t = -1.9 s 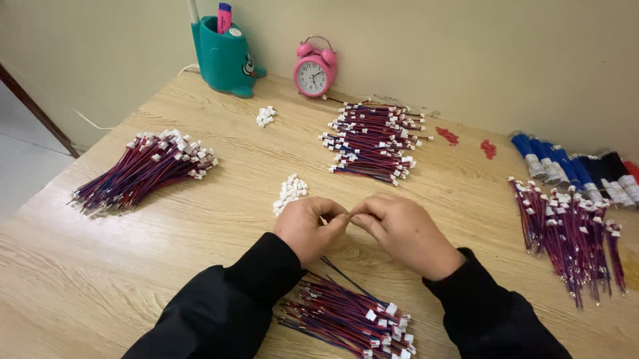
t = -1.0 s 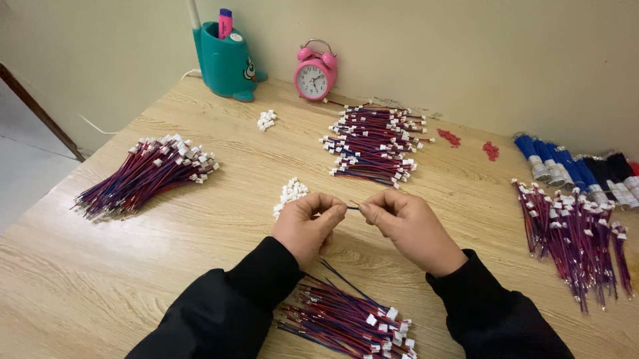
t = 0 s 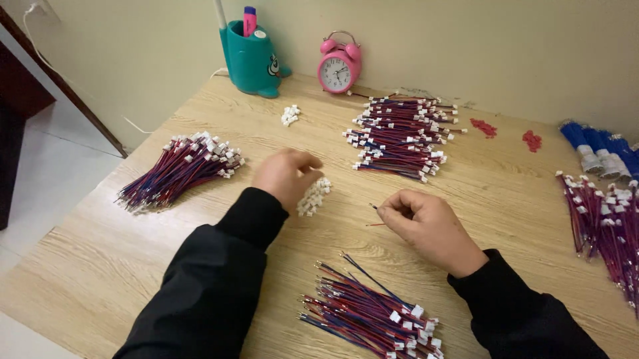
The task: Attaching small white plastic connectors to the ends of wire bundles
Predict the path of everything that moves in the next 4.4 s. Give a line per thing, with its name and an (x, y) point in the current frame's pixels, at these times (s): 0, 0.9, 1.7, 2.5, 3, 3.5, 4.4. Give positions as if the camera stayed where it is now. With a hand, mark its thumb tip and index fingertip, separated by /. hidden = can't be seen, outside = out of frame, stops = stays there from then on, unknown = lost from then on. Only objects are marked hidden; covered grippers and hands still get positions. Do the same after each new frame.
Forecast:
left hand: (320, 173)/(320, 165) (333, 199)/(335, 191) (363, 212)/(364, 202) (365, 213)/(366, 206) (365, 216)/(369, 208) stops

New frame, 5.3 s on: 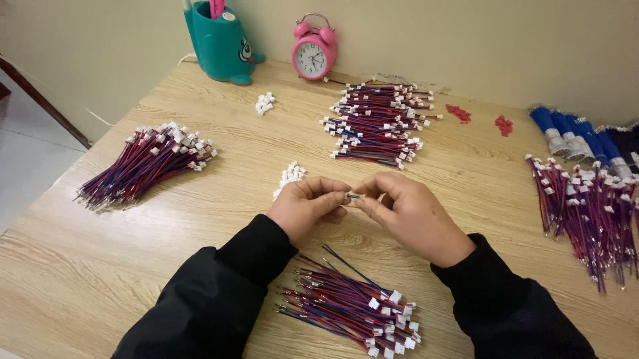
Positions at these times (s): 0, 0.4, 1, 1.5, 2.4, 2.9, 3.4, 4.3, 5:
red and blue wire pair: (358, 200) (354, 199) (356, 197) (357, 197) (372, 171) (373, 165) stops
small white plastic connector: (347, 196) (344, 195) (344, 196) (345, 196) (348, 172) (342, 162) (342, 162) hidden hidden
red and blue wire pair: (359, 273) (359, 273) (359, 273) (359, 273) (359, 273) (373, 286) (378, 275) (378, 209) (359, 206)
left hand: (342, 197)/(344, 190) (340, 194)/(343, 189) (340, 195)/(343, 189) (340, 196)/(343, 190) (345, 185)/(345, 165) (360, 275)/(363, 263) (369, 259)/(365, 254) (355, 212)/(359, 209) (350, 207)/(354, 205)
right hand: (358, 200)/(355, 195) (354, 205)/(352, 205) (358, 199)/(361, 203) (360, 199)/(361, 202) (381, 209)/(374, 188) (394, 290)/(397, 288) (387, 296)/(394, 297) (402, 210)/(400, 212) (361, 204)/(363, 208)

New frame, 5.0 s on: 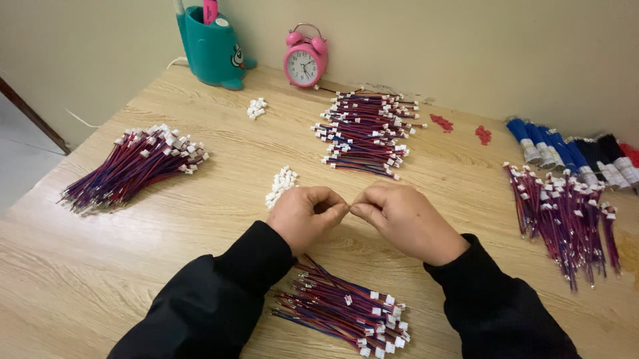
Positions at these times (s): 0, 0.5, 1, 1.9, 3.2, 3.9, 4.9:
red and blue wire pair: (350, 208) (354, 200) (354, 196) (354, 209) stops
left hand: (342, 209)/(345, 208) (345, 205)/(343, 203) (341, 199)/(342, 196) (294, 182)/(295, 174) (339, 208)/(342, 205) stops
right hand: (353, 206)/(355, 210) (364, 200)/(364, 206) (362, 196)/(356, 190) (357, 211)/(356, 213) stops

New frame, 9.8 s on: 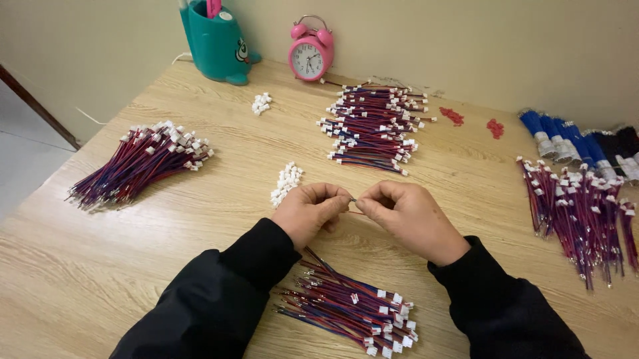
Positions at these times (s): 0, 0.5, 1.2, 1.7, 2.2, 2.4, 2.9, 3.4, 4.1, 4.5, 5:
red and blue wire pair: (358, 205) (358, 207) (361, 208) (362, 210) (361, 211) (361, 210) (359, 208) (359, 205) (367, 189) (363, 190) (362, 191)
small white plastic connector: (350, 200) (346, 199) (348, 201) (350, 203) (351, 205) (353, 204) (350, 200) (351, 196) (358, 182) (355, 185) (354, 186)
left hand: (347, 202)/(347, 201) (344, 195)/(349, 192) (346, 197)/(350, 193) (344, 203)/(349, 195) (346, 205)/(350, 196) (345, 204)/(348, 195) (347, 202)/(348, 195) (347, 197)/(348, 192) (353, 185)/(355, 179) (351, 186)/(350, 181) (348, 185)/(349, 181)
right hand: (360, 203)/(358, 203) (362, 204)/(362, 205) (362, 205)/(362, 209) (362, 208)/(366, 210) (363, 209)/(365, 213) (364, 205)/(364, 209) (363, 204)/(362, 206) (361, 201)/(362, 203) (369, 183)/(367, 184) (367, 184)/(368, 189) (367, 186)/(367, 193)

